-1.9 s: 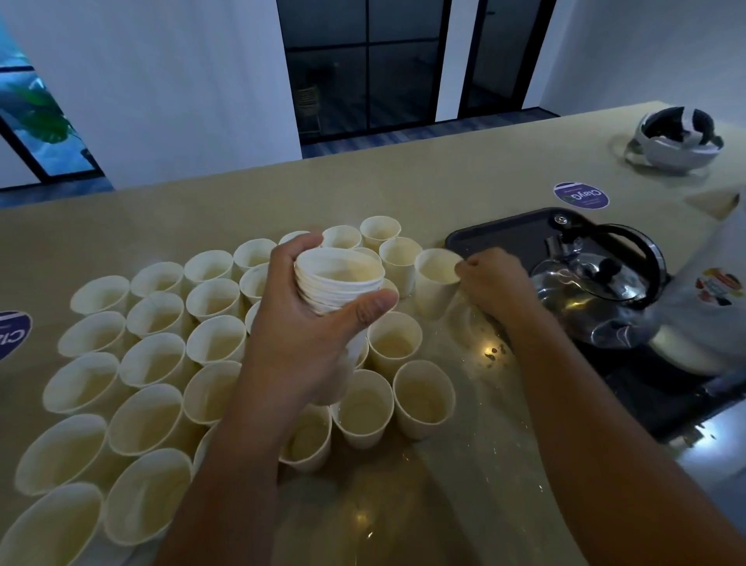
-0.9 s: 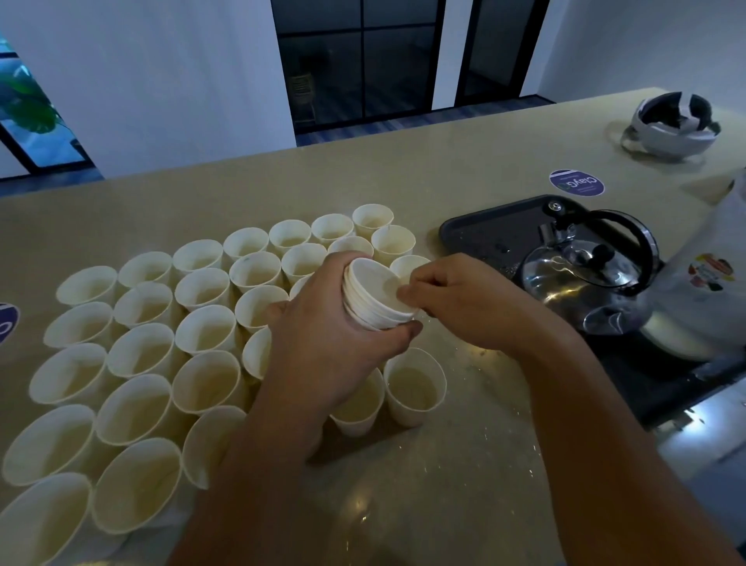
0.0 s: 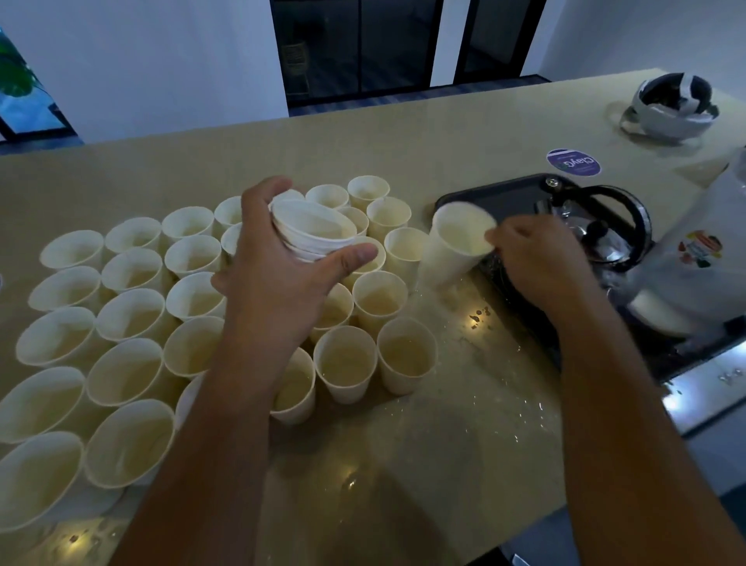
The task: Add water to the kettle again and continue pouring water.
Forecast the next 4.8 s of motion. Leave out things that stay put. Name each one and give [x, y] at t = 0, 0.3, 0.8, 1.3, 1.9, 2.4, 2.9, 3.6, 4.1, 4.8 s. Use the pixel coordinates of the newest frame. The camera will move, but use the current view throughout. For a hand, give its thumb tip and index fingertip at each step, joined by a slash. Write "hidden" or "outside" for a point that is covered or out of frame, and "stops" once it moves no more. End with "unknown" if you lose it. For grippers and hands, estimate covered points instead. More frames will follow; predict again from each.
stack of white paper cups: [312, 231] [324, 240] [392, 259] [435, 306] [395, 295] [403, 287] [533, 359] [543, 392] [515, 391] [515, 391]
white paper cup: [453, 245] [431, 289] stops
white paper cup: hidden hidden hidden [452, 302] [537, 294] [465, 347] [464, 344] stops
steel kettle with black handle: [597, 245] [597, 245] [597, 245] [597, 245] [597, 245] [597, 245] [597, 245] [590, 266] [582, 233] [496, 186]
steel kettle lid with black knob: [596, 237] [596, 237] [596, 237] [596, 237] [596, 237] [596, 237] [596, 237] [596, 237] [576, 205] [481, 158]
left hand: [381, 242]/[295, 177] [386, 250]/[294, 179] [453, 294]/[387, 212] [497, 334]/[434, 264] [468, 323]/[402, 248] [471, 319]/[405, 230] [588, 417]/[554, 283] [546, 432]/[562, 343] [499, 267]/[509, 222] [377, 169]/[400, 143]
right hand: [491, 227]/[488, 256] [457, 280]/[465, 306] [467, 214]/[465, 276] [457, 292]/[472, 326] [580, 247]/[578, 288] [487, 314]/[490, 338] [574, 251]/[564, 281] [613, 193]/[608, 208] [574, 150]/[575, 157] [450, 104]/[453, 103]

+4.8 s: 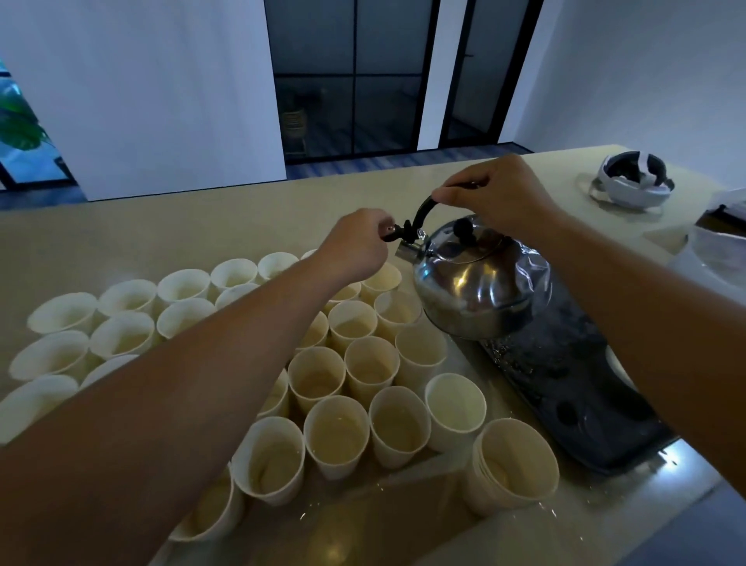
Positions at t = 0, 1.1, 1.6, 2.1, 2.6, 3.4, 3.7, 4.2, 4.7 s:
steel kettle with black handle: [480, 274] [482, 271] [493, 258] [514, 282] [520, 294] [528, 296] [529, 299] [562, 335] [578, 334]
steel kettle lid with black knob: [466, 238] [459, 238] [484, 217] [501, 240] [492, 259] [502, 260] [514, 257] [540, 299] [546, 302]
left hand: [371, 242]/[391, 219] [377, 255]/[401, 226] [412, 205]/[422, 174] [421, 223]/[438, 202] [413, 258]/[431, 236] [418, 259]/[440, 235] [427, 241]/[448, 219] [438, 280]/[462, 267] [444, 297]/[469, 281]
right hand: [436, 190]/[439, 188] [418, 204]/[420, 200] [466, 158]/[465, 152] [464, 183]/[464, 177] [446, 218]/[445, 212] [456, 216]/[453, 210] [480, 195]/[476, 190] [487, 243]/[483, 234] [484, 255]/[478, 248]

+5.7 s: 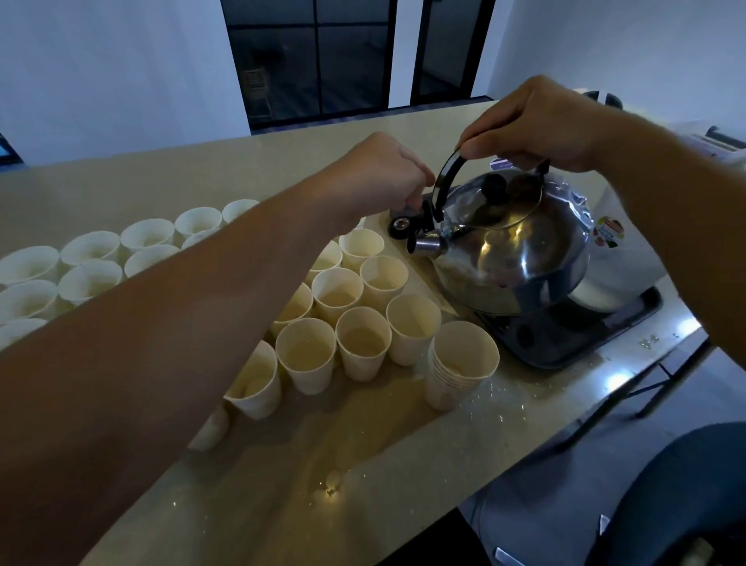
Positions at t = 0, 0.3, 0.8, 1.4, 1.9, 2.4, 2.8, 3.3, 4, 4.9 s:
stack of white paper cups: [459, 364] [459, 364] [459, 364] [459, 364] [459, 364] [459, 364] [459, 364] [459, 364] [466, 369] [437, 360]
steel kettle with black handle: [511, 239] [528, 250] [534, 246] [540, 246] [544, 266] [533, 253] [520, 265] [524, 261] [522, 250] [522, 250]
steel kettle lid with black knob: [494, 196] [506, 217] [505, 225] [510, 226] [542, 224] [545, 220] [535, 238] stops
left hand: [413, 195]/[439, 182] [428, 232]/[452, 220] [428, 244]/[448, 240] [438, 246]/[452, 245] [469, 209]/[485, 198] [542, 198]/[525, 166] [518, 225]/[510, 192] [506, 229]/[517, 217] [465, 367]/[454, 303] [483, 333]/[449, 305]
right hand: [467, 148]/[457, 146] [463, 181]/[454, 177] [455, 205]/[447, 197] [458, 209]/[450, 203] [519, 175]/[506, 174] [550, 166]/[547, 165] [544, 190]/[543, 189] [540, 191]/[545, 192] [466, 340]/[469, 330] [467, 310]/[457, 309]

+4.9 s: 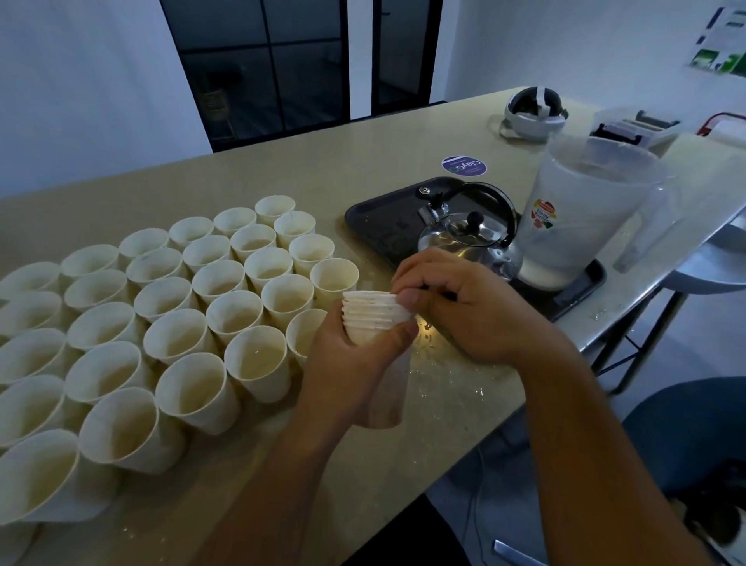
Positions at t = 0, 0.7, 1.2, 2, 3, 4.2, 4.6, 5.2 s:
stack of white paper cups: [379, 350] [370, 341] [354, 299] [339, 273] [307, 306] [314, 303] [311, 298] [305, 289]
white paper cup: [378, 296] [380, 208] [354, 211] [326, 216] [323, 210] stops
white paper cup: hidden hidden hidden hidden [298, 258] [346, 240] [340, 233] [341, 232]
left hand: [415, 318]/[383, 294] [403, 337]/[372, 290] [390, 316]/[350, 259] [371, 286]/[329, 230] [330, 268]/[307, 259] [341, 281]/[308, 244] [338, 275]/[302, 247] [340, 279]/[292, 246]
right hand: [399, 297]/[387, 297] [428, 171]/[417, 168] [368, 216]/[362, 213] [337, 221]/[333, 220] [330, 255]/[310, 248] [360, 241]/[354, 235] [344, 230]/[341, 209] [338, 259]/[317, 251]

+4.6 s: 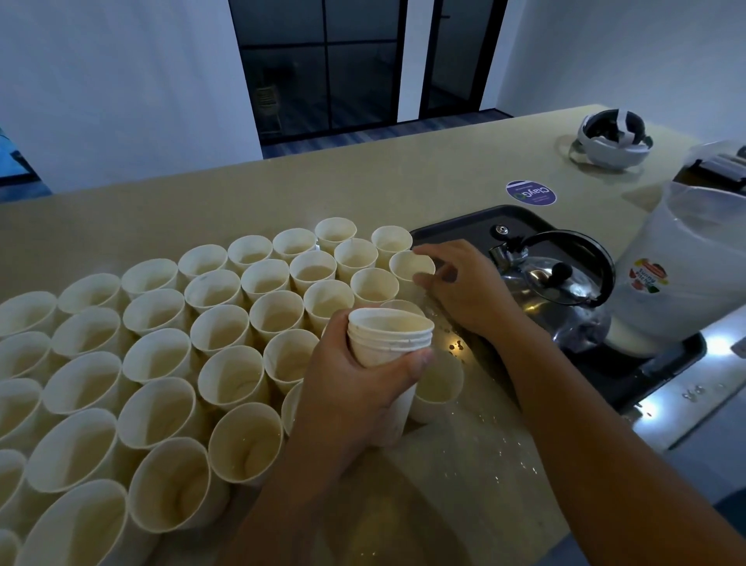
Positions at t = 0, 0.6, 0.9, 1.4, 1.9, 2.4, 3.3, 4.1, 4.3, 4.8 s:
stack of white paper cups: [388, 364] [380, 351] [386, 355] [375, 358] [364, 359] [368, 360] [402, 364] [374, 283] [357, 205] [372, 195]
white paper cup: hidden [380, 314] [401, 293] [457, 290] [437, 308] stops
white paper cup: hidden hidden hidden hidden hidden [368, 322] [493, 318] [470, 353] stops
left hand: [433, 357]/[384, 306] [427, 352]/[374, 305] [433, 365]/[378, 303] [424, 361]/[364, 303] [406, 344]/[361, 307] [411, 351]/[363, 317] [455, 367]/[400, 303] [407, 298]/[346, 237] [376, 225]/[327, 167] [361, 210]/[374, 170]
right hand: [417, 274]/[414, 248] [423, 323]/[406, 319] [449, 275]/[437, 274] [474, 301]/[466, 285] [442, 301]/[435, 270] [402, 321]/[391, 326] [521, 302]/[513, 293] [488, 341]/[484, 307] [491, 326]/[493, 300] [488, 312]/[487, 292]

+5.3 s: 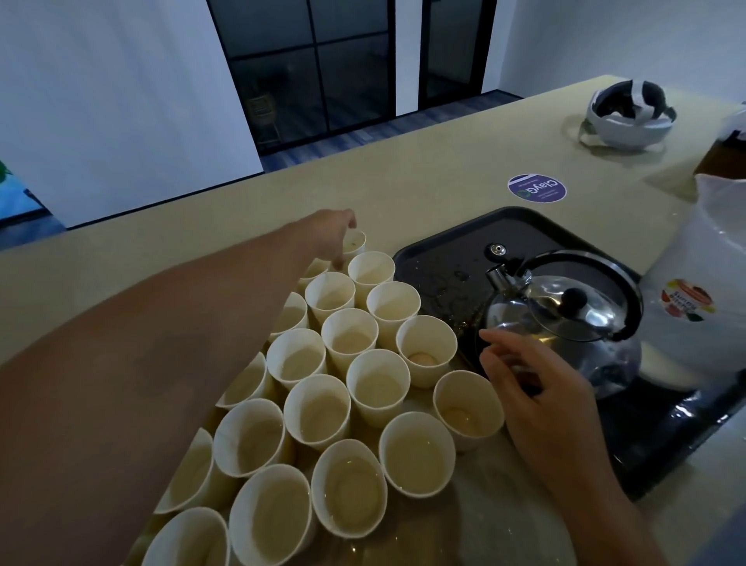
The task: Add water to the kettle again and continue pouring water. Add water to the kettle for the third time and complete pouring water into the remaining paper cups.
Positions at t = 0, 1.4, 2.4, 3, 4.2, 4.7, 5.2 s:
steel kettle lid with black knob: [570, 306] [582, 293] [620, 256] [569, 293] [538, 292] [537, 298] [525, 304]
clear plastic pitcher: [702, 286] [702, 286] [702, 286] [729, 288] outside outside outside
left hand: [340, 273]/[352, 225] [594, 303]/[566, 286] [615, 230]/[593, 241] [575, 267]/[557, 252] [539, 267]/[519, 259] [540, 271]/[521, 262] [526, 284]/[508, 276]
right hand: [486, 365]/[483, 334] [627, 302]/[623, 266] [637, 293]/[612, 284] outside outside outside [729, 146]/outside

